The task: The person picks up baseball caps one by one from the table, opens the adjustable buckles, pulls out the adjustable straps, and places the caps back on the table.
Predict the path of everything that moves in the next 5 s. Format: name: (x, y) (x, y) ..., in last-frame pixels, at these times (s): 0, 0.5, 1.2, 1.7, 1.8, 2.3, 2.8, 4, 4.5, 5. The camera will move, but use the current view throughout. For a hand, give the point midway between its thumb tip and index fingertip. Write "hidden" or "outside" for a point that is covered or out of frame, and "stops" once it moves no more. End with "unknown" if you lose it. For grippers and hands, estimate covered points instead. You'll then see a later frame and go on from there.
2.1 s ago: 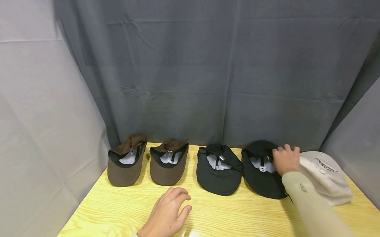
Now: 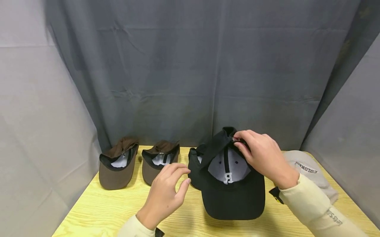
black baseball cap with small white logo: hidden (218, 188) (215, 185) (213, 188) (213, 186) (216, 184) (220, 191) (222, 193) stops

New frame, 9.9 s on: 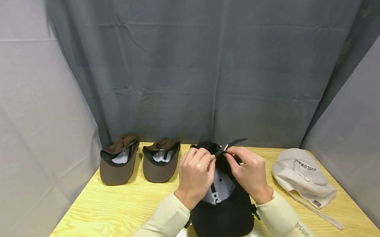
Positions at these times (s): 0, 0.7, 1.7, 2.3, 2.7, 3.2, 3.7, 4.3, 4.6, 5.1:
black baseball cap with small white logo: (223, 194) (224, 195) (224, 197) (226, 197) (226, 197) (226, 197) (227, 197) stops

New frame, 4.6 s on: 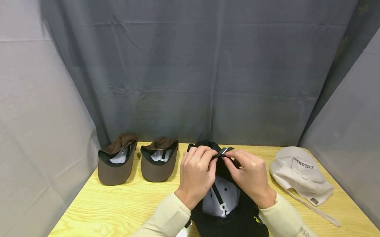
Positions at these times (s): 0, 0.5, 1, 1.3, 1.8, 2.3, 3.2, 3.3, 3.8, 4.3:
right hand: (229, 154) (228, 156) (229, 155) (229, 156) (229, 156) (230, 156) (231, 157) (232, 157) (227, 165) (226, 161)

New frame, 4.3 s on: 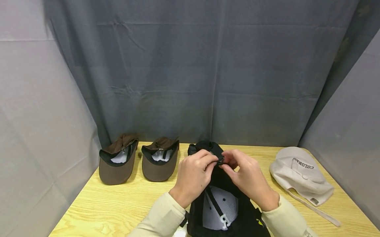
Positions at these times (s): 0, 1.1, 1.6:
black baseball cap with small white logo: (224, 202) (224, 192) hidden
left hand: (222, 159) (206, 155) unknown
right hand: (227, 161) (238, 150) unknown

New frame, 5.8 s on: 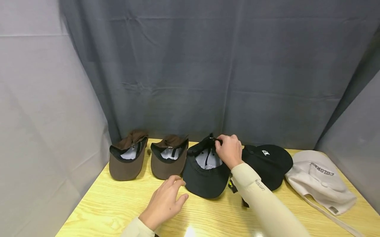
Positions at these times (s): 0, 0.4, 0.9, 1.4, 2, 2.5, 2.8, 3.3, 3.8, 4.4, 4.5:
black baseball cap with lettering: (207, 168) (209, 166) (217, 188) (224, 198) (217, 193) (220, 193) (224, 198) (225, 195) (225, 201) (217, 198) (216, 198)
left hand: (193, 188) (199, 181) (208, 162) (222, 168) (217, 159) (220, 160) (223, 166) (230, 165) (226, 165) (218, 155) (218, 155)
right hand: (222, 139) (224, 138) (230, 151) (232, 165) (235, 166) (235, 163) (239, 160) (238, 163) (235, 164) (234, 167) (232, 167)

